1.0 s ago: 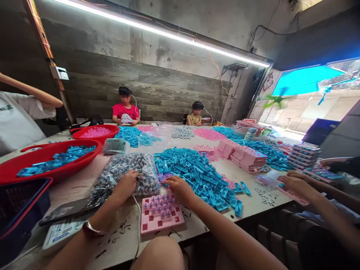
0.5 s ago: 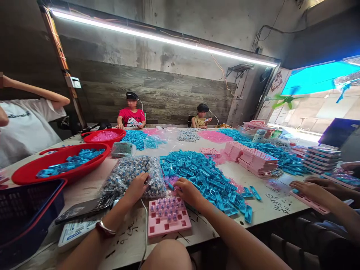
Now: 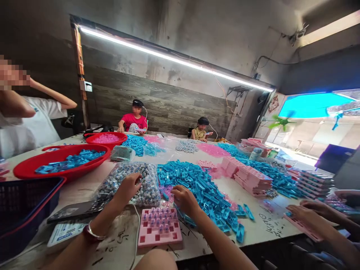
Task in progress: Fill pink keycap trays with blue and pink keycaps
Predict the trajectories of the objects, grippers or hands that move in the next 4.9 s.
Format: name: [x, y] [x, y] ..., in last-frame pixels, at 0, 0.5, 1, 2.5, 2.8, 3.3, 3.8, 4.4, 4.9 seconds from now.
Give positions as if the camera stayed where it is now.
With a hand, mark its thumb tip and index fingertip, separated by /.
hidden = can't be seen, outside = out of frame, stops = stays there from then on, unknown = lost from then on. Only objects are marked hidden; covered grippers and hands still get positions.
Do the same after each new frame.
pink keycap tray: [160, 227] [160, 227] [160, 224] [160, 226] [160, 226] [167, 226] [164, 226] [165, 225] [160, 226]
left hand: [141, 184]/[142, 182] [168, 217]/[174, 214] [170, 229]/[176, 230] [173, 227]/[172, 232] [172, 228]/[170, 231] [175, 239]/[182, 212] [175, 240]/[183, 211] [173, 238]/[181, 215] [172, 224]/[173, 225]
right hand: [175, 196]/[168, 195] [185, 197]/[178, 194] [186, 219]/[179, 215] [184, 224]/[176, 221] [184, 223]/[176, 220] [180, 223]/[179, 221] [175, 228]/[174, 229] [173, 231]/[173, 233] [172, 229]/[172, 232]

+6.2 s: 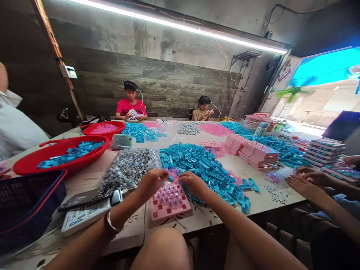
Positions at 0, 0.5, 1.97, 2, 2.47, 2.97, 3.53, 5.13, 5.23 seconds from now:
pink keycap tray: [169, 202] [169, 202] [167, 197] [167, 197] [168, 197] [170, 198] [169, 194] stops
left hand: [164, 177]/[167, 178] [145, 177]/[148, 178] [159, 216]/[158, 217] [158, 216]/[158, 217] [157, 217]/[159, 211] [158, 219]/[154, 214] [159, 215]/[150, 214] unknown
right hand: [186, 182]/[177, 182] [181, 186]/[177, 184] [170, 210]/[165, 210] [170, 211]/[165, 209] [167, 212]/[163, 209] [157, 219]/[157, 217] [159, 216]/[159, 217] [159, 214]/[158, 213] [159, 214]/[157, 213]

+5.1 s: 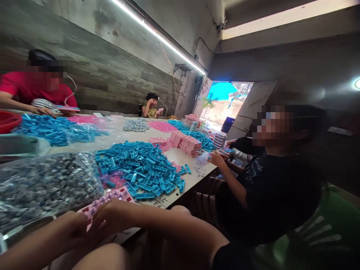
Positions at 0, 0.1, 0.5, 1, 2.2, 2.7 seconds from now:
pink keycap tray: [105, 205] [105, 206] [109, 212] [118, 212] [109, 213] [109, 213]
right hand: [92, 238]/[91, 237] [91, 238]/[89, 237] [153, 168]/[149, 166] [161, 169]/[160, 168] [138, 176]/[130, 176] [138, 171]/[134, 171]

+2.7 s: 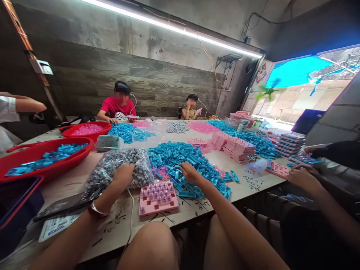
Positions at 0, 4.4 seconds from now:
pink keycap tray: [158, 198] [163, 190]
left hand: [127, 170]/[132, 171] [163, 200]/[159, 207]
right hand: [180, 168]/[177, 168] [173, 203]/[173, 196]

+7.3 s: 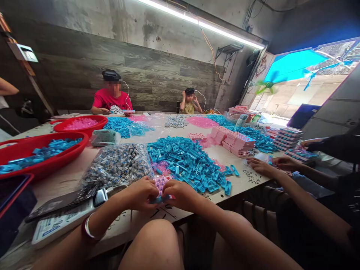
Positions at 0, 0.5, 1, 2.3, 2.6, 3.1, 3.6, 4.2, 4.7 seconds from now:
left hand: [160, 204]/[151, 204] [165, 203]/[158, 205] [164, 202]/[157, 206] [155, 201]/[151, 204] [159, 202]/[154, 207] [155, 193]/[148, 197] [128, 171]/[132, 169] stops
right hand: [165, 200]/[163, 201] [165, 198]/[168, 204] [165, 200]/[166, 204] [166, 200]/[164, 203] [166, 199]/[163, 205] [171, 186]/[167, 186] [194, 165]/[189, 160] [195, 166]/[189, 159] [198, 166]/[193, 159]

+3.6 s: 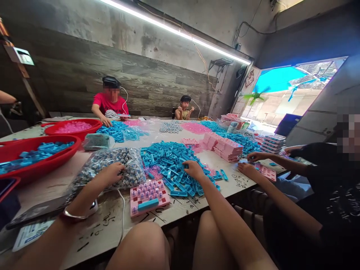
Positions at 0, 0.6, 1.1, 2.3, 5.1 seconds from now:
left hand: [121, 175]/[125, 173] [123, 175]/[124, 175] [121, 175]/[125, 174] [121, 175]/[124, 174] [161, 194]/[162, 198]
right hand: [186, 170]/[181, 165] [187, 170]/[181, 163] [190, 170]/[185, 163] [190, 171]/[186, 168] [180, 183]/[177, 174]

